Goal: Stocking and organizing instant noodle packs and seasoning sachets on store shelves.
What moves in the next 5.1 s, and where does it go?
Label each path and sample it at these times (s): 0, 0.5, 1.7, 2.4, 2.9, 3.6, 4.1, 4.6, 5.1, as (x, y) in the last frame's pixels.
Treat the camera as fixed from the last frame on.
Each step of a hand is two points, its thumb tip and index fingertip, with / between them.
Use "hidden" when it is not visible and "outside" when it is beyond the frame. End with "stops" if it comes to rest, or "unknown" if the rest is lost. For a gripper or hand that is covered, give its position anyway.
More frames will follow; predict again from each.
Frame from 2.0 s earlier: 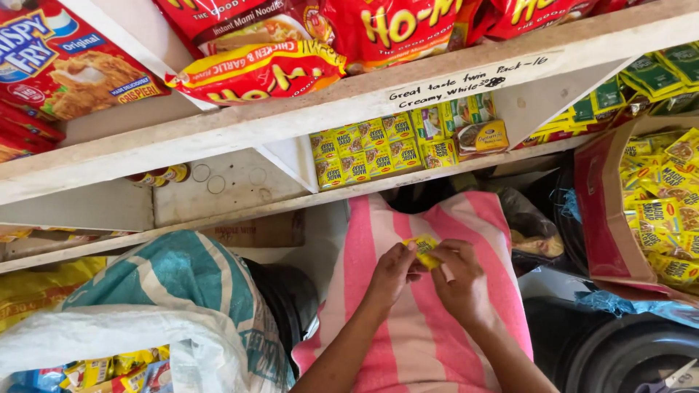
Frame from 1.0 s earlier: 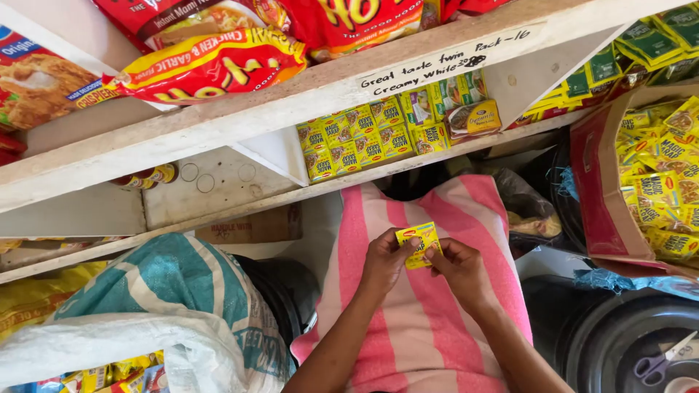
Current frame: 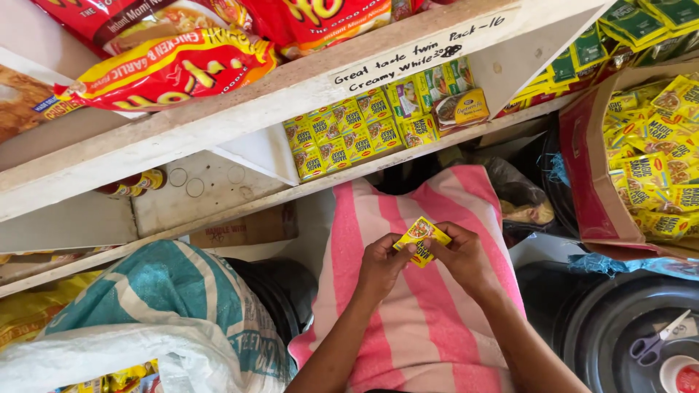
yellow Magic Sarap seasoning sachet: (422, 241) (416, 235) (416, 215) (401, 193) hidden hidden hidden hidden hidden
left hand: (414, 245)/(414, 243) (412, 247)/(413, 248) (400, 235)/(404, 237) (396, 214)/(398, 215) (311, 117)/(321, 119) (303, 141)/(313, 145) (292, 159)/(301, 166) (329, 123)/(332, 133) (371, 189)/(371, 184)
right hand: (426, 242)/(424, 235) (434, 234)/(430, 230) (434, 235)/(431, 229) (424, 234)/(423, 231) (436, 235)/(432, 234) (439, 233)/(434, 234) (439, 232)/(434, 233) (440, 231)/(433, 233) (545, 192)/(541, 187)

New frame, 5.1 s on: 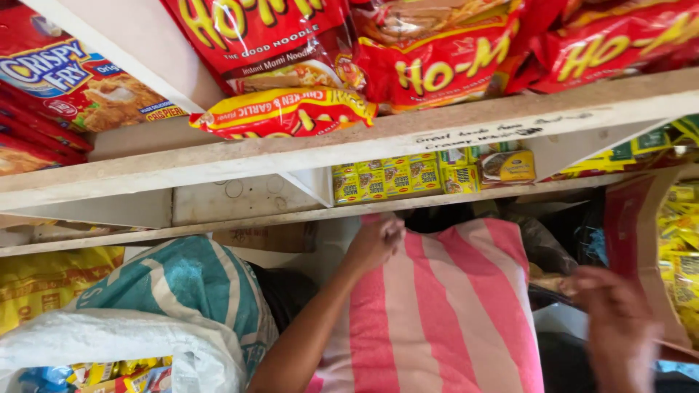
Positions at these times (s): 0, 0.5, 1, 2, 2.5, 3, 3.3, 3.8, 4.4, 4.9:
yellow Magic Sarap seasoning sachet: hidden hidden hidden (433, 296) (435, 289) (443, 274) (423, 238) (354, 178) (348, 178) (346, 197)
left hand: (402, 232)/(402, 227) (405, 271)/(403, 265) (407, 273)/(407, 270) (432, 296)/(430, 282) (427, 291)/(419, 266) (438, 296)/(440, 299) (413, 255)/(415, 259) (356, 169)/(359, 170) (347, 166)/(351, 168) (385, 189)/(380, 175)
right hand: (586, 282)/(581, 275) outside/(693, 268) outside (440, 304)/(438, 301) (449, 300)/(442, 301) (458, 295)/(452, 292) (469, 293)/(463, 288) (502, 293)/(496, 288) (497, 293)/(491, 289) (496, 294)/(491, 289)

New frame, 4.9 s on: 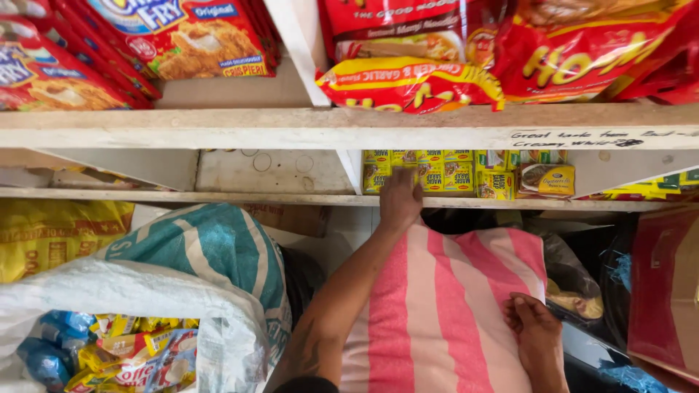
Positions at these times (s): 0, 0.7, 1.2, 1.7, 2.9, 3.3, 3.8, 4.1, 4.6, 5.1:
yellow Magic Sarap seasoning sachet: hidden hidden hidden (632, 306) (418, 249) (403, 230) (397, 211) hidden hidden hidden
left hand: (419, 184)/(416, 170) (420, 270)/(413, 272) (414, 264)/(417, 255) (453, 302)/(461, 293) (411, 254)/(403, 240) (395, 235)/(395, 231) (388, 216)/(388, 215) (381, 217)/(377, 206) (392, 233)/(373, 200) (393, 233)/(378, 199)
right hand: (519, 300)/(513, 294) outside (686, 319)/(686, 319) (678, 332)/(661, 319) (434, 259)/(431, 256) (415, 235)/(414, 233) (408, 214)/(407, 215) (406, 191)/(407, 187) (397, 193)/(400, 187) (399, 196)/(406, 192)

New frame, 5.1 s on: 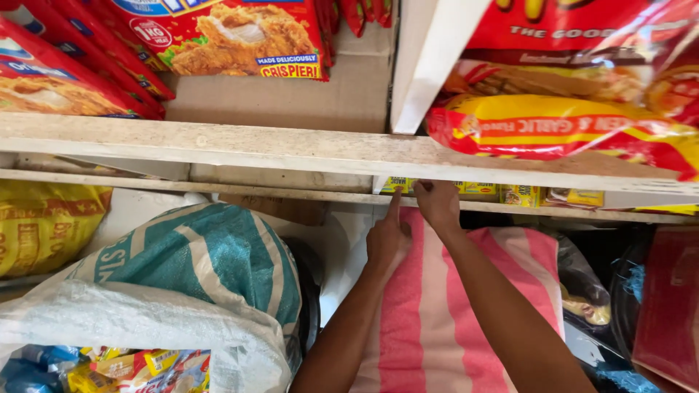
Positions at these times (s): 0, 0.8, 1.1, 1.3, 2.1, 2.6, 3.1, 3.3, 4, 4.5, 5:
yellow Magic Sarap seasoning sachet: hidden hidden hidden hidden (473, 281) (471, 296) (476, 299) (476, 300) (471, 304) (472, 302) (471, 294)
left hand: (406, 225)/(395, 185) (426, 263)/(424, 245) (423, 256)/(419, 240) (422, 256)/(419, 242) (449, 263)/(459, 266) (470, 288)/(470, 284) (472, 292)/(468, 292) (473, 290)/(467, 292) (468, 284)/(466, 288) (472, 289)/(466, 292) (469, 282)/(463, 287)
right hand: (416, 183)/(423, 179) outside (687, 350)/(681, 341) outside/(693, 348) (488, 312)/(481, 299) (476, 301)/(474, 292) (484, 300)/(480, 294) (482, 300)/(478, 295) (491, 299)/(485, 297) (494, 297)/(488, 296) (485, 297)/(481, 295)

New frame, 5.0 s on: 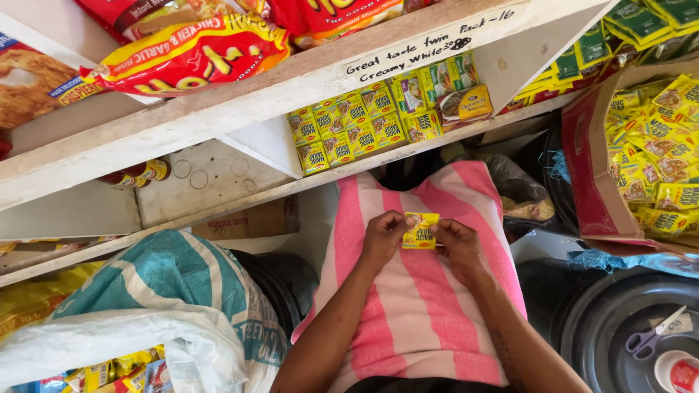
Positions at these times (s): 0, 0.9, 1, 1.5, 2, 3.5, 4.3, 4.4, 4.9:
yellow Magic Sarap seasoning sachet: (421, 230) (370, 166) (360, 146) hidden hidden hidden hidden hidden hidden
left hand: (411, 220)/(410, 228) (356, 198)/(361, 196) (368, 204)/(371, 204) (358, 198)/(363, 204) (352, 198)/(355, 204) (319, 229)/(323, 229) (301, 261)/(305, 261) (298, 261)/(302, 261) (292, 260)/(297, 259)
right hand: (434, 229)/(432, 228) (387, 174)/(386, 173) (377, 154)/(377, 153) (343, 123)/(343, 121) (330, 118)/(328, 114) (383, 157)/(381, 141) (385, 188)/(380, 172) (383, 184)/(378, 170) (387, 181)/(385, 170)

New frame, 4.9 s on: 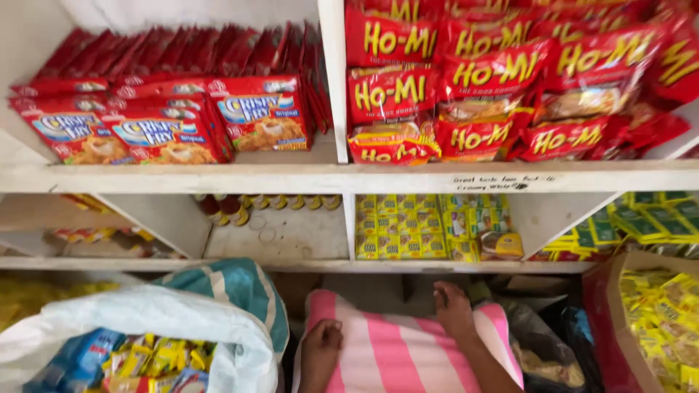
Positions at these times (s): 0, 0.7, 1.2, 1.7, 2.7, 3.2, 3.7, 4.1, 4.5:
yellow Magic Sarap seasoning sachet: hidden hidden hidden hidden hidden hidden outside (409, 348) (419, 361)
left hand: (338, 329)/(342, 330) (337, 337)/(340, 339) (331, 334)/(335, 336) (325, 338)/(328, 338) unknown
right hand: (437, 294)/(437, 284) (400, 240)/(399, 227) (401, 235)/(398, 228) (500, 280)/(506, 262) (662, 361)/(657, 354) outside outside (423, 356)/(420, 349) (433, 359)/(435, 350)

